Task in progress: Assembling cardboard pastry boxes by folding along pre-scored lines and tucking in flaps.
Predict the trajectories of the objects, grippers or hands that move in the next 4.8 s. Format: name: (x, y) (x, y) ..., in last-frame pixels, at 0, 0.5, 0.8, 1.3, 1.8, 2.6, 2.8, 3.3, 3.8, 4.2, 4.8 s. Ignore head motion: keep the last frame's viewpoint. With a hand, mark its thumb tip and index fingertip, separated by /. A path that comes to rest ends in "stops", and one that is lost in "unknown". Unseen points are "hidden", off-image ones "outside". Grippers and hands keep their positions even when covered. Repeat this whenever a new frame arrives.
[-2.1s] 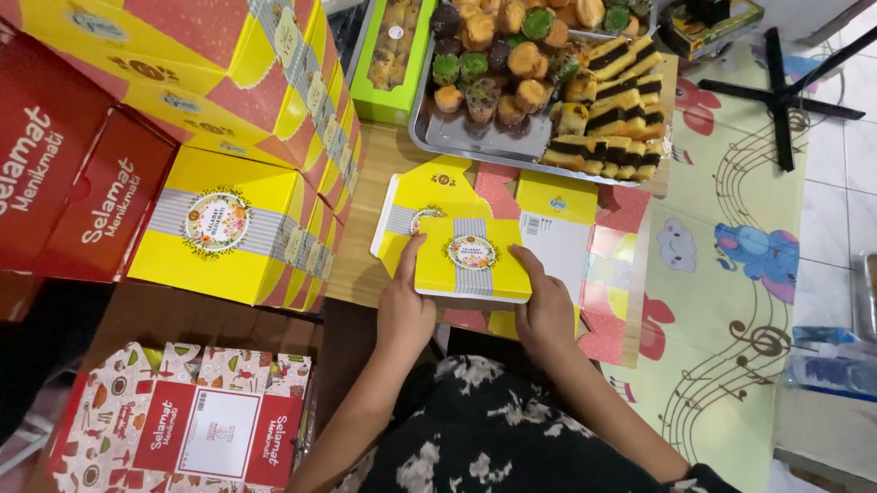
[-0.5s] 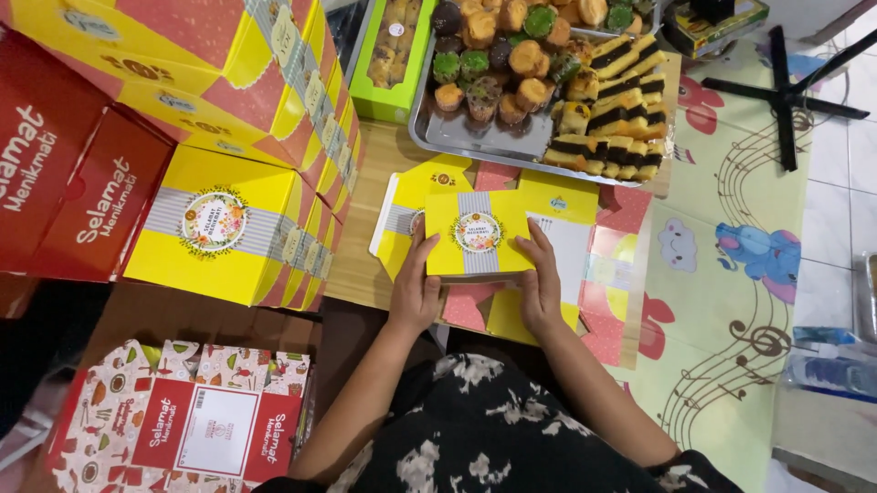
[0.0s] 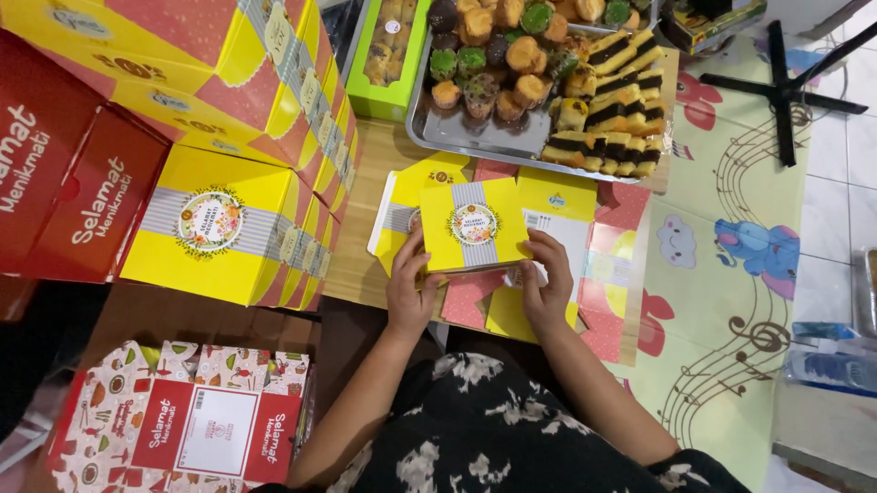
assembled yellow pastry box: (474, 229) (473, 229) (473, 229) (473, 230) (475, 233) (483, 240) (482, 239) (477, 237) (299, 252) (166, 216) (163, 209)
left hand: (444, 275)/(433, 252) (440, 272)/(431, 262) (444, 274)/(431, 267) (436, 274)/(432, 268) (439, 275)/(433, 274) (481, 314)/(456, 242) (477, 309)/(423, 222) (484, 301)/(421, 219) (393, 334)/(232, 364) (244, 266)/(81, 300) (220, 278)/(91, 295)
right hand: (528, 258)/(523, 243) (524, 262)/(525, 256) (523, 260)/(525, 255) (521, 260)/(524, 258) (523, 263)/(525, 264) (550, 256)/(545, 245) (551, 251)/(541, 243) (554, 251)/(545, 231) (549, 252)/(543, 232) (538, 252)/(533, 237) (534, 253)/(529, 239)

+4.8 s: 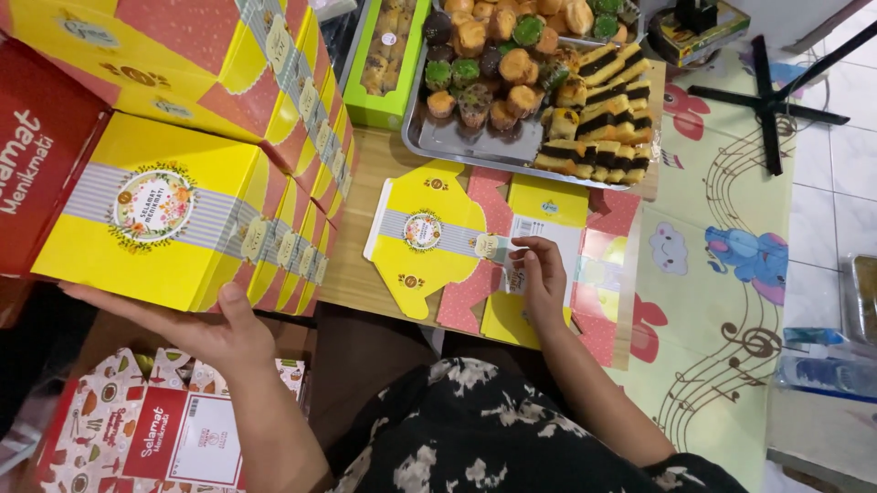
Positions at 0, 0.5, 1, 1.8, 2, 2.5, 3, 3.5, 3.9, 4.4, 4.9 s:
yellow and pink box blank with white inside: (499, 249) (499, 249) (496, 263) (503, 271) (505, 270) (535, 282) (569, 279) (511, 285) (498, 271) (493, 271) (466, 264)
left hand: (217, 279)/(90, 295) (380, 324)/(281, 373) (439, 253)/(404, 219) (431, 280)/(399, 244) (431, 279)/(399, 243) (408, 259)/(352, 223) (371, 281)/(369, 270) (353, 266)/(355, 242) (369, 252)/(363, 226) (498, 304)/(487, 257) (507, 323)/(508, 268)
right hand: (528, 255)/(522, 242) (482, 278)/(483, 250) (474, 305)/(472, 269) (602, 268)/(629, 245) (621, 267)/(660, 239) (713, 279)/(728, 268) (796, 311)/(786, 288) (658, 308)/(637, 298) (619, 306)/(616, 285) (604, 294)/(614, 267) (532, 287)/(531, 255)

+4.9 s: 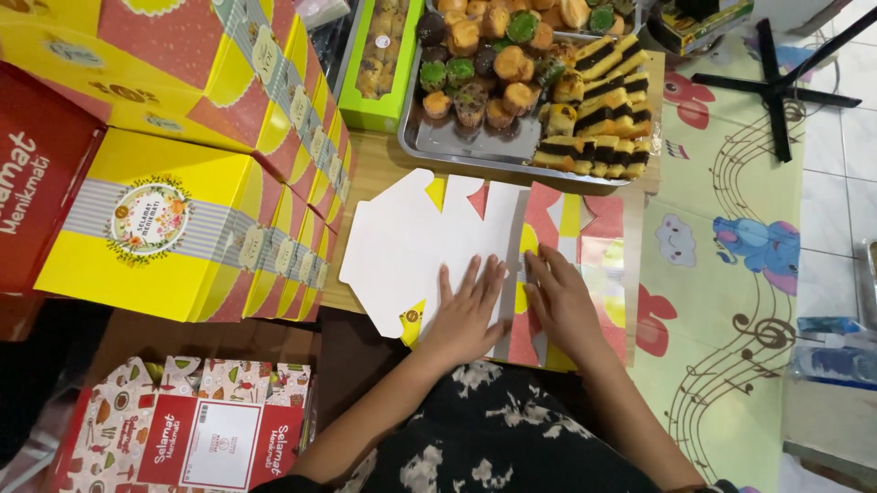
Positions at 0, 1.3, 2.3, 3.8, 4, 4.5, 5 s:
left hand: (505, 321)/(505, 266) (517, 331)/(516, 281) (483, 285)/(454, 237) (505, 304)/(488, 260) (506, 302)/(496, 263) (422, 266)/(392, 234) (418, 277)/(396, 234)
right hand: (529, 284)/(527, 252) (524, 327)/(529, 301) (493, 305)/(492, 273) (518, 346)/(527, 313) (531, 317)/(533, 284) (477, 339)/(499, 273) (525, 320)/(530, 245)

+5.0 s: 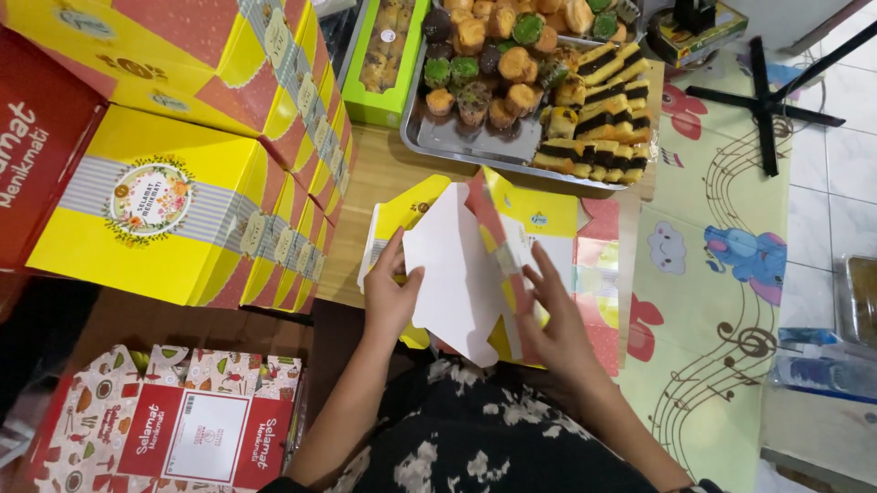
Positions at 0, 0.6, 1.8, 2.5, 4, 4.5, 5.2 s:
yellow and pink box blank with white inside: (469, 271) (485, 267) (511, 260) (513, 257) (477, 260) (485, 250) (505, 252)
left hand: (420, 273)/(399, 229) (401, 261)/(375, 221) (508, 259)/(492, 224) (520, 301)/(489, 245) (441, 272)/(403, 239) (448, 246)/(414, 210) (483, 291)/(473, 250)
right hand: (528, 318)/(536, 244) (568, 292)/(559, 257) (486, 297)/(490, 260) (490, 296)/(490, 264) (483, 295)/(469, 269) (499, 309)/(489, 277) (593, 294)/(596, 257)

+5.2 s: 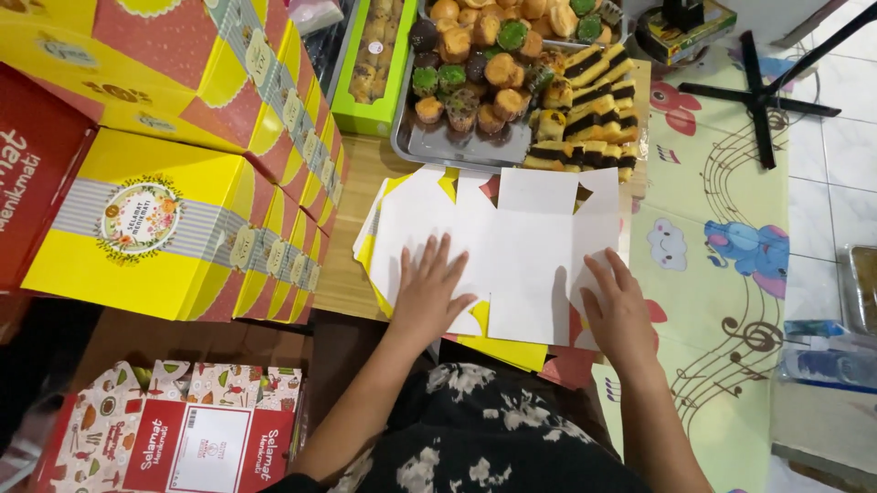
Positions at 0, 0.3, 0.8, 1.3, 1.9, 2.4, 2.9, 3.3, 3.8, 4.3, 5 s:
left hand: (476, 295)/(465, 255) (482, 315)/(472, 273) (472, 317)/(472, 280) (474, 314)/(473, 279) (481, 236)/(468, 202) (463, 205)/(457, 189) (501, 257)/(493, 223) (523, 268)/(518, 236) stops
right hand: (585, 294)/(587, 257) (591, 266)/(607, 223) (550, 202)/(539, 161) (527, 203)/(523, 162) (483, 278)/(500, 235) (480, 279)/(499, 236) (525, 260)/(515, 239) (599, 221)/(632, 190) (610, 248)/(580, 229) (590, 243)/(587, 233) (552, 261)/(577, 234)

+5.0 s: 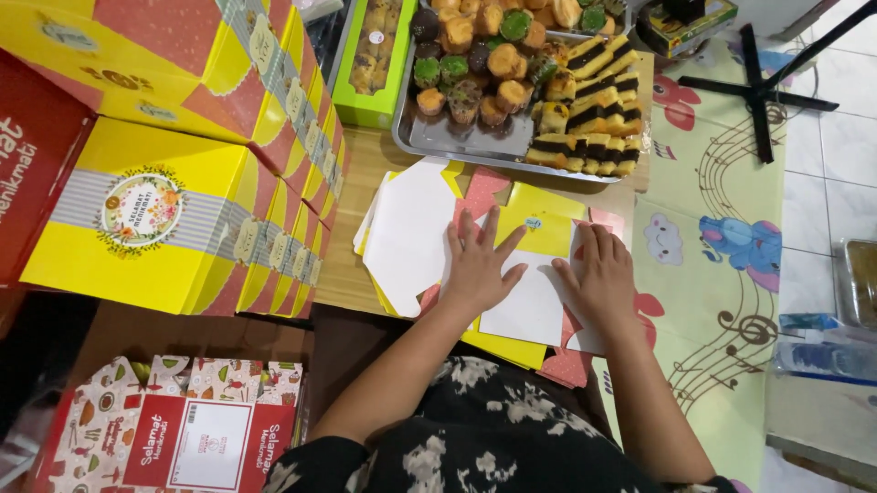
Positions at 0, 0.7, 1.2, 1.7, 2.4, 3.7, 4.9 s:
yellow and pink box blank with white inside: (491, 256) (492, 254) (490, 250) (488, 248) (492, 249) (493, 249) (480, 241)
left hand: (523, 262)/(523, 230) (523, 262)/(521, 227) (520, 264)/(520, 229) (523, 341)/(523, 275) (498, 292)/(489, 239) (510, 275)/(484, 231) (498, 276)/(502, 267)
right hand: (556, 254)/(582, 228) (567, 359)/(572, 290) (589, 281)/(583, 251) (547, 286)/(551, 246) (545, 288)/(563, 236) (558, 284)/(573, 239) (526, 279)/(520, 277)

